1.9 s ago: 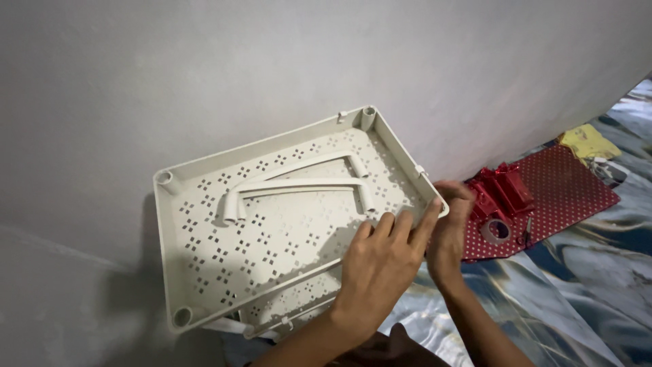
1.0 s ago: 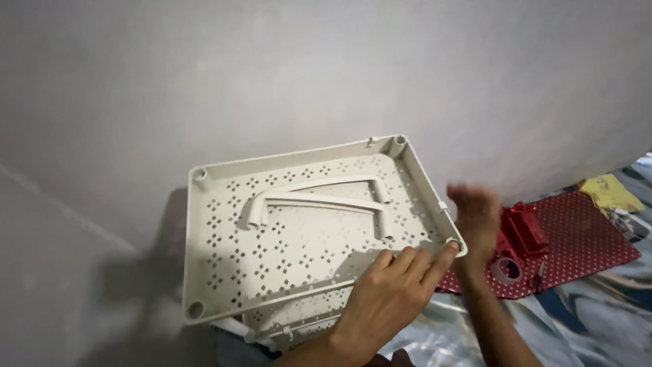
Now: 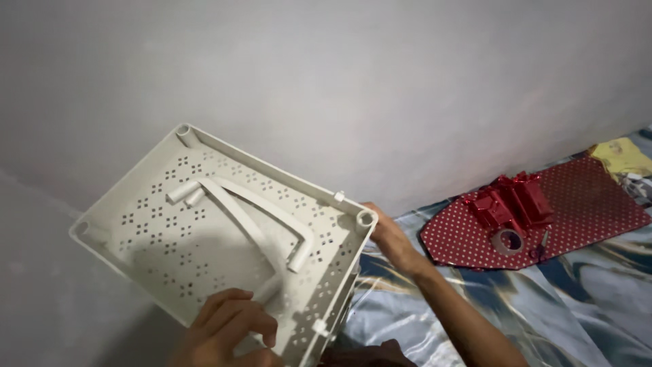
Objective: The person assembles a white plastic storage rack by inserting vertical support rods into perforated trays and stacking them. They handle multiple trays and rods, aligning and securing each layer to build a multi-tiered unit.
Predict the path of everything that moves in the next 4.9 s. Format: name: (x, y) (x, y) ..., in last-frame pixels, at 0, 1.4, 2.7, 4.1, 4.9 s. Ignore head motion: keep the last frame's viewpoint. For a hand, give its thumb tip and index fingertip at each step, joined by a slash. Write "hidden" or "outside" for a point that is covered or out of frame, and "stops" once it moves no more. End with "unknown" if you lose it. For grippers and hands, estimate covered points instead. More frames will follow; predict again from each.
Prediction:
white plastic tiered storage rack: (222, 250) (205, 258) (301, 230) (282, 209) (298, 210)
white U-shaped plastic handle: (242, 222) (226, 232) (315, 200) (303, 160) (316, 161)
white U-shaped plastic handle: (260, 202) (244, 214) (299, 185) (258, 153) (276, 152)
left hand: (286, 350)/(273, 348) (355, 236)/(367, 229) (189, 207)/(201, 189) (192, 225)/(191, 205) (203, 225)/(200, 205)
right hand: (369, 226)/(352, 220) (357, 234)/(343, 235) (435, 178)/(422, 174) (186, 218)/(151, 200) (209, 189)/(174, 196)

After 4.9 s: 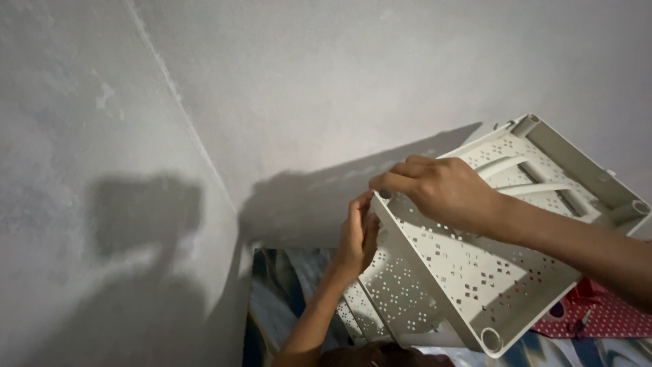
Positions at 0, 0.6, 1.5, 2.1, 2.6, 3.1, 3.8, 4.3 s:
white plastic tiered storage rack: (504, 234) (505, 237) (479, 235) (538, 238) (532, 241) (535, 247) (527, 243) (525, 240)
white U-shaped plastic handle: (524, 190) (542, 195) (567, 222) outside outside outside outside outside
white U-shaped plastic handle: (489, 169) (499, 172) (512, 194) stops
left hand: (375, 214)/(371, 194) (369, 214)/(373, 195) (379, 177)/(383, 156) (539, 356)/(544, 304) (542, 321)/(561, 292) (544, 319)/(570, 301) (545, 313)/(565, 297) (547, 313)/(564, 297)
right hand: (411, 185)/(379, 182) (416, 187)/(383, 182) (510, 227)/(509, 206) outside outside outside outside/(651, 146) outside

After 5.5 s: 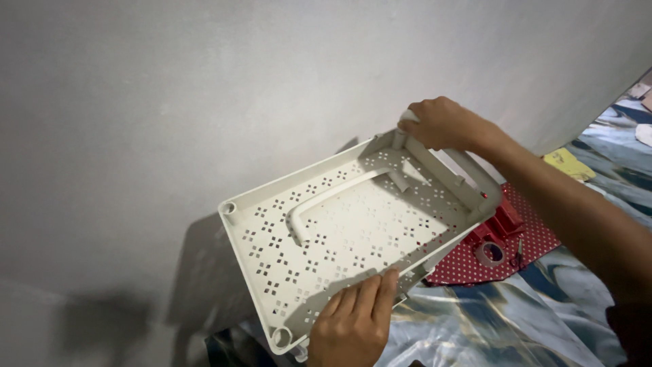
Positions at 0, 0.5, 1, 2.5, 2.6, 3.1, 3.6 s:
white plastic tiered storage rack: (348, 232) (348, 234) (351, 231) (300, 246) stops
white U-shaped plastic handle: (456, 155) (458, 153) (380, 143) stops
white U-shaped plastic handle: (339, 188) (339, 188) (339, 188) (239, 166) (237, 176) (236, 236) (213, 258)
left hand: (381, 290)/(385, 267) (384, 291)/(389, 270) (388, 292)/(392, 264) (260, 343)/(241, 328) (259, 343)/(240, 330) (261, 348)/(236, 331) (243, 347)/(227, 323)
right hand: (402, 122)/(414, 132) (403, 119)/(414, 124) (361, 177)/(361, 153) (191, 176)/(215, 157) (193, 185)/(212, 162) (157, 228)/(190, 226) (145, 224)/(180, 247)

